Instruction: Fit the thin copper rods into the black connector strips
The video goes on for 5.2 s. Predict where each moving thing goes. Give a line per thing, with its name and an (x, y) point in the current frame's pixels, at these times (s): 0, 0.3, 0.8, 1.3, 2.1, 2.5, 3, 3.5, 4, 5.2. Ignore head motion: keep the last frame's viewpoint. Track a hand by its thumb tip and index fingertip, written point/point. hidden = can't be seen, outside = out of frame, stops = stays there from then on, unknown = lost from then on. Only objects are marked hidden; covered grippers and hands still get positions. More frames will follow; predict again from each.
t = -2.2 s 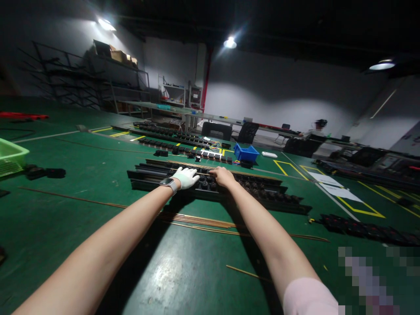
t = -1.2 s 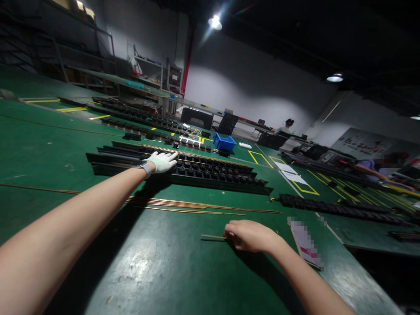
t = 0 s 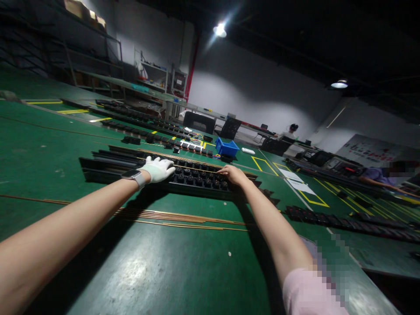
thin copper rod: (197, 170) (198, 170) (197, 170) (197, 169) (206, 172) stops
right hand: (225, 174)/(217, 173) (225, 175)/(217, 174) (227, 176)/(218, 173) (227, 176)/(218, 174) (233, 181)/(236, 174) (234, 178)/(235, 175) (233, 178)/(234, 175) (229, 178)/(230, 173) (228, 177)/(229, 174) (213, 175)/(215, 171)

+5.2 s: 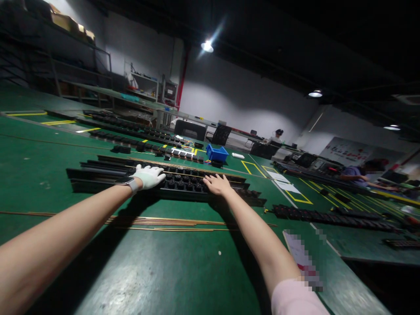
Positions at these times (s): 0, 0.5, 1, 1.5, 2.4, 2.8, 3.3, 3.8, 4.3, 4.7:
left hand: (166, 175)/(165, 172) (165, 175)/(165, 171) (165, 175)/(165, 171) (165, 175)/(164, 171) (165, 175)/(164, 172) (165, 175)/(164, 171) (163, 175)/(164, 171) (162, 174)/(165, 169) (127, 172)/(132, 166) (140, 174)/(143, 169)
right hand: (203, 180)/(205, 176) (202, 178)/(204, 174) (197, 179)/(199, 175) (190, 178)/(193, 174) (175, 177)/(182, 173) (169, 176)/(177, 171) (162, 174)/(168, 171) (166, 175)/(168, 171) (168, 178)/(168, 171) (168, 178)/(168, 171)

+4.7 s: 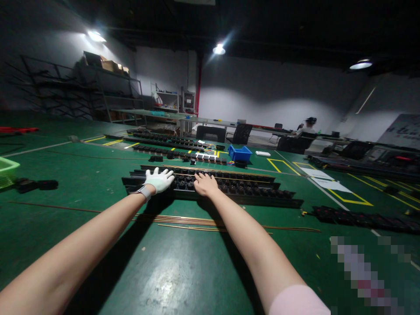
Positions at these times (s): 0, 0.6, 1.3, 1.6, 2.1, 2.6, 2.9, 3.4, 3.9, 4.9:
thin copper rod: hidden hidden hidden hidden hidden (215, 226) (221, 228) (224, 220) (209, 186) (187, 174)
left hand: (173, 178)/(174, 174) (183, 178)/(182, 173) (189, 181)/(190, 175) (189, 180)/(190, 174) (190, 180)/(190, 172) (205, 220)/(209, 215) (211, 231)/(214, 229) (203, 225)/(212, 218) (188, 185)/(199, 184) (160, 176)/(166, 168)
right hand: (196, 181)/(196, 174) (196, 181)/(196, 174) (195, 180)/(195, 175) (190, 177)/(192, 173) (198, 176)/(197, 176) (245, 242)/(242, 236) (251, 234)/(248, 232) (253, 224)/(247, 226) (229, 190)/(225, 190) (210, 175)/(205, 176)

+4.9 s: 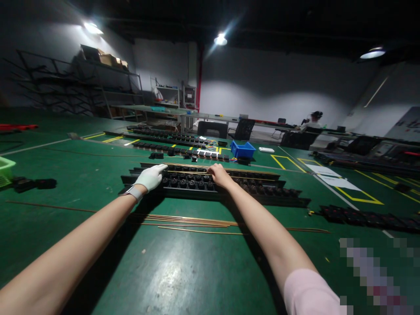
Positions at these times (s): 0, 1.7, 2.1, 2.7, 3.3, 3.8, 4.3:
thin copper rod: (188, 172) (187, 174) (192, 174) (201, 174) (202, 176) (201, 179) (201, 181)
long black connector strip: (213, 190) (213, 190) (213, 190) (213, 190) (212, 193) (207, 197) (210, 199)
left hand: (160, 174)/(166, 166) (175, 179)/(180, 175) (174, 179)/(180, 176) (173, 180)/(179, 179) (174, 180)/(177, 178) (171, 186)/(173, 186) unknown
right hand: (212, 173)/(207, 174) (191, 180)/(195, 173) (206, 178)/(207, 170) (234, 181)/(231, 175) (236, 183)/(232, 177) (237, 186)/(231, 179) (236, 187)/(231, 180)

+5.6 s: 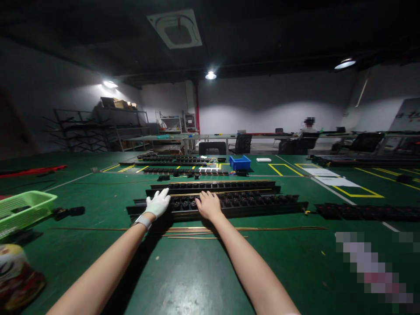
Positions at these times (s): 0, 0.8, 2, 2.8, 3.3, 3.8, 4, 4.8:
long black connector strip: (215, 207) (216, 209) (213, 207) (210, 208) (209, 209) (199, 209) stops
right hand: (196, 199)/(199, 194) (196, 200)/(199, 195) (196, 199)/(199, 194) (182, 193)/(187, 192) (192, 196)/(196, 192) (205, 186)/(207, 185) (198, 194)/(201, 192) (208, 188)/(208, 187)

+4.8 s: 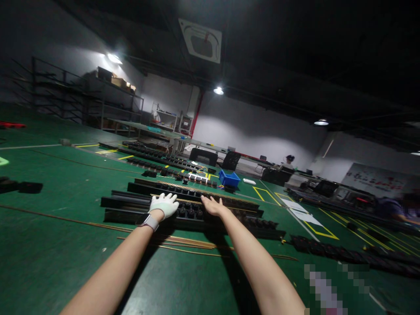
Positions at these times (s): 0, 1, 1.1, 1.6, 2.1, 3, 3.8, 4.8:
thin copper rod: hidden hidden (198, 244) (198, 243) (201, 245) (208, 205) (206, 205) (205, 204)
right hand: (202, 197)/(201, 197) (206, 203)/(206, 201) (207, 204)/(206, 202) (195, 238)/(194, 238) (202, 252)/(199, 254) (245, 213)/(236, 208) (244, 214)/(234, 209) (238, 210)/(231, 209)

